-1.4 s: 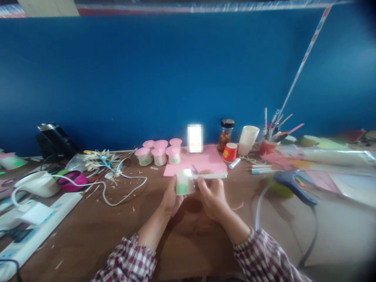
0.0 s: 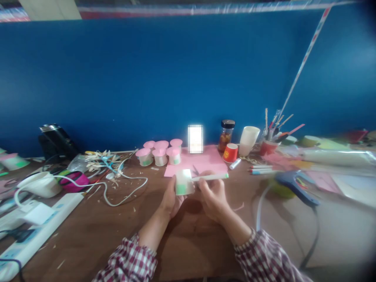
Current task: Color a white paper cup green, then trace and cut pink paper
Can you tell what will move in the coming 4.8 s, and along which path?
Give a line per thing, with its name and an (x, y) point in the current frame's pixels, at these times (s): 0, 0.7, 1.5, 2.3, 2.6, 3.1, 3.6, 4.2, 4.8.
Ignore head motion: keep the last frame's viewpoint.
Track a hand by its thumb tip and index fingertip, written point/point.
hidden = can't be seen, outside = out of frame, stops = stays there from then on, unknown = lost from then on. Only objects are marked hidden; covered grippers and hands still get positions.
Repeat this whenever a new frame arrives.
green marker with white barrel: (210, 177) (211, 176) (212, 177) (207, 185) (205, 194) (210, 182) stops
left hand: (177, 174)/(189, 173) (176, 173)/(188, 172) (186, 179)/(190, 173) (188, 180)/(192, 176) stops
right hand: (201, 179)/(198, 179) (202, 177)/(201, 179) (201, 177)/(199, 177) (197, 183)/(196, 183) (196, 189)/(193, 188) (200, 181)/(198, 179) stops

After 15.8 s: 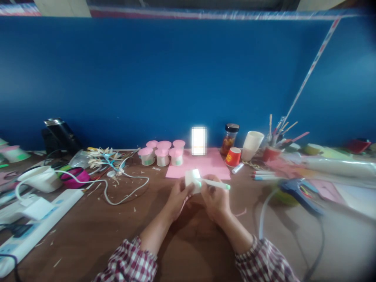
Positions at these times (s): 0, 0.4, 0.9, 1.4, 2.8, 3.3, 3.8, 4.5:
white paper cup with green coloring: (193, 181) (193, 182) (193, 182) (193, 181) (194, 182) (194, 182) (193, 181) (186, 174)
left hand: (193, 183)/(191, 177) (193, 183)/(191, 177) (193, 183)/(191, 177) (193, 183)/(191, 177) (194, 184)/(192, 177) (193, 184)/(191, 177) (193, 184)/(191, 177) (179, 174)/(188, 173)
right hand: (203, 182)/(202, 181) (202, 183)/(201, 181) (203, 182)/(202, 181) (204, 181)/(203, 180) (205, 181)/(203, 181) (204, 182)/(203, 181) (204, 182)/(203, 182) (207, 178)/(205, 174)

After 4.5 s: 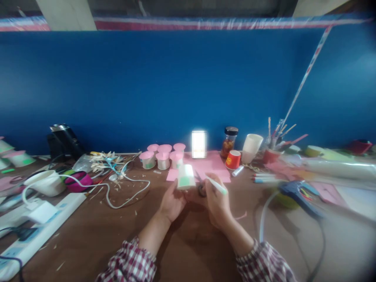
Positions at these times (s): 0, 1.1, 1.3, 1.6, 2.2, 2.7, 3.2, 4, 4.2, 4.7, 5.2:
white paper cup with green coloring: (186, 177) (190, 178) (188, 180) (186, 181) (190, 186) (192, 188) (187, 182) stops
green marker with white barrel: (216, 185) (207, 200) (206, 203) (205, 206) (227, 186) (231, 179) (213, 189) stops
left hand: (180, 177)/(188, 176) (194, 188)/(193, 190) (195, 188)/(193, 189) (194, 187)/(192, 187) (195, 186)/(196, 191) (199, 192)/(200, 189) (191, 187)/(191, 190) stops
right hand: (207, 181)/(204, 177) (201, 190)/(198, 184) (199, 192)/(196, 186) (197, 194)/(194, 190) (215, 180)/(213, 173) (218, 178)/(216, 174) (203, 191)/(200, 192) (200, 191)/(197, 191) stops

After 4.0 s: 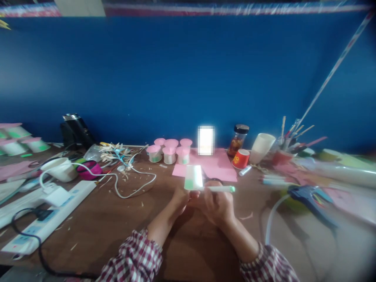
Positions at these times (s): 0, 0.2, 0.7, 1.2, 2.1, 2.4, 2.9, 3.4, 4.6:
green marker with white barrel: (219, 189) (218, 189) (218, 188) (218, 187) (220, 185) (220, 185) (221, 184) (224, 184) (225, 184)
right hand: (207, 188)/(204, 188) (206, 189)/(203, 188) (207, 189)/(204, 189) (207, 188)/(205, 189) (210, 185)/(207, 187) (210, 185)/(208, 188) (211, 185)/(208, 187) (214, 184)/(211, 185) (214, 184)/(211, 186)

